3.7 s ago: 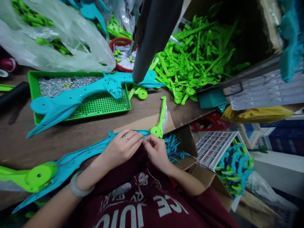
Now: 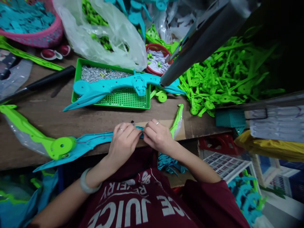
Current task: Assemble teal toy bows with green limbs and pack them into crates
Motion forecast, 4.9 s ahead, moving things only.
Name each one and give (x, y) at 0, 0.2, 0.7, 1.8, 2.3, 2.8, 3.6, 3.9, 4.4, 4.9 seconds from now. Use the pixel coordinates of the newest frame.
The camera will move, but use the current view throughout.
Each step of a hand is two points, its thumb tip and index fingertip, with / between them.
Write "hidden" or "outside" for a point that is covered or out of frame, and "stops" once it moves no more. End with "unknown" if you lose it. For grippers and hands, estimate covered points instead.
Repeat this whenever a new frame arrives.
teal toy bow with green limbs: (103, 138) (103, 138) (103, 138) (103, 135) (103, 136) (104, 136) (111, 135) stops
thin red wire: (105, 136) (105, 135) (106, 135) (105, 133) (105, 134) (106, 134) (110, 133) (110, 134) (120, 133) (151, 120)
left hand: (140, 133)/(140, 133) (141, 132)/(141, 131) (141, 130)/(143, 131) (138, 134)/(140, 132) (139, 135)/(140, 133) (143, 131)/(144, 128) (149, 129)/(150, 131) (150, 128)/(151, 131) (151, 130)/(150, 134) (147, 129)/(150, 127)
right hand: (144, 132)/(145, 134) (144, 130)/(146, 133) (143, 128)/(146, 134) (154, 123)/(154, 126) (144, 131)/(145, 131) (150, 130)/(150, 133) (153, 128)/(152, 129) (151, 129)/(153, 131) (160, 119)/(160, 124) (168, 117)/(168, 121)

